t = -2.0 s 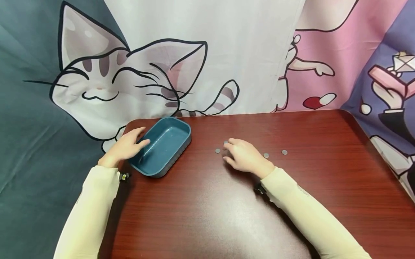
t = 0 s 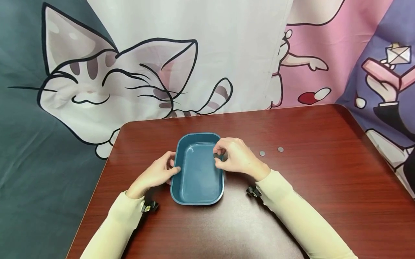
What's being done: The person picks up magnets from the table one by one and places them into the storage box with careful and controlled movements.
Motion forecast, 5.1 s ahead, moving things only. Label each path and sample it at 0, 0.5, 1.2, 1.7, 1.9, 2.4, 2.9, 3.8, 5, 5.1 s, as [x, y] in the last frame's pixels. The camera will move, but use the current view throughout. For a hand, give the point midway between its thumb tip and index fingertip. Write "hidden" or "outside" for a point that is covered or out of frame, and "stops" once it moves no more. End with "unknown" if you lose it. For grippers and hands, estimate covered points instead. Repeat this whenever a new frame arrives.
small gray disc magnet: [216, 155] [204, 168] hidden hidden hidden hidden hidden [205, 180] stops
right hand: [215, 158] [203, 170] [205, 180] [202, 180] [203, 180] [198, 177] [198, 169] [219, 136] [223, 146] [223, 148]

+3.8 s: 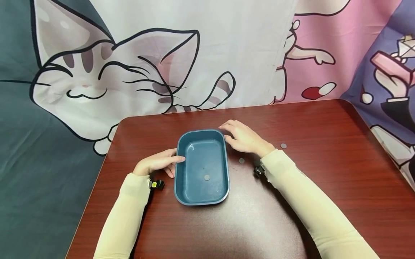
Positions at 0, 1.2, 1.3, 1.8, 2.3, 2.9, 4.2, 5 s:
right hand: [221, 132] [225, 143] [225, 145] [230, 151] [232, 153] [232, 155] [235, 156] [232, 153]

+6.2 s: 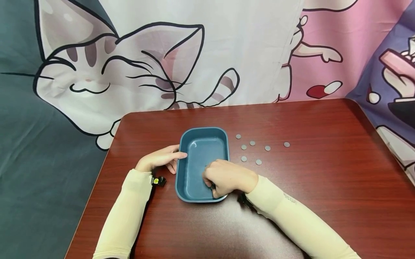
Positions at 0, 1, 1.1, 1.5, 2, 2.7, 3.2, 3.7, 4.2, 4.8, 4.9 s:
right hand: [213, 190] [209, 194] [207, 193] [204, 191] [204, 187] [218, 170] [234, 159] [241, 161] [243, 161] [246, 162] [247, 162]

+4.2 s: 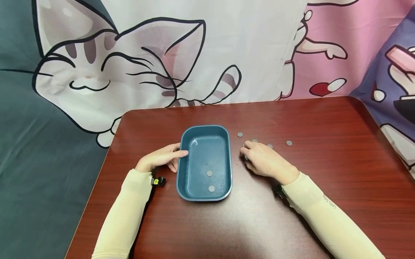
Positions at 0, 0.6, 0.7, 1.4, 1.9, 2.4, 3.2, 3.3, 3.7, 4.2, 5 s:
small gray disc magnet: [246, 158] [246, 158] [246, 158] hidden hidden [241, 160] [225, 153] [220, 153] [210, 157] [209, 159] hidden
right hand: [245, 159] [247, 160] [248, 161] [249, 166] [245, 166] [242, 162] [225, 154] [221, 156] [211, 158] [211, 160] [209, 162]

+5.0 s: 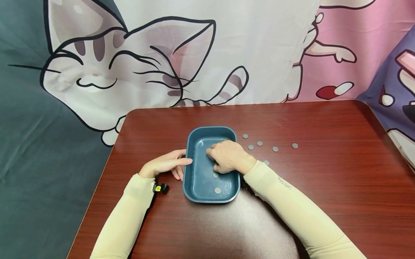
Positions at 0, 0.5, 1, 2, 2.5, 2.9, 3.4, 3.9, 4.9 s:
right hand: [215, 163] [213, 160] [214, 160] [237, 155] [251, 159] [258, 162] [266, 163] stops

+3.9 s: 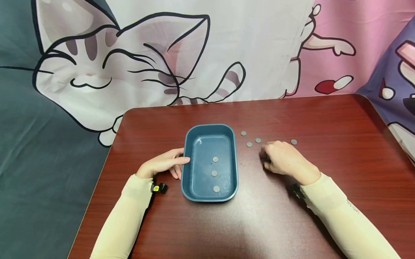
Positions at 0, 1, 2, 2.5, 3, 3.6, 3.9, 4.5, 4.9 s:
small gray disc magnet: hidden hidden [256, 161] [254, 158] [247, 155] [230, 149] [221, 148] [217, 149] hidden
right hand: [267, 161] [266, 162] [260, 163] [258, 160] [251, 156] [231, 150] [224, 149] [219, 151] [218, 153]

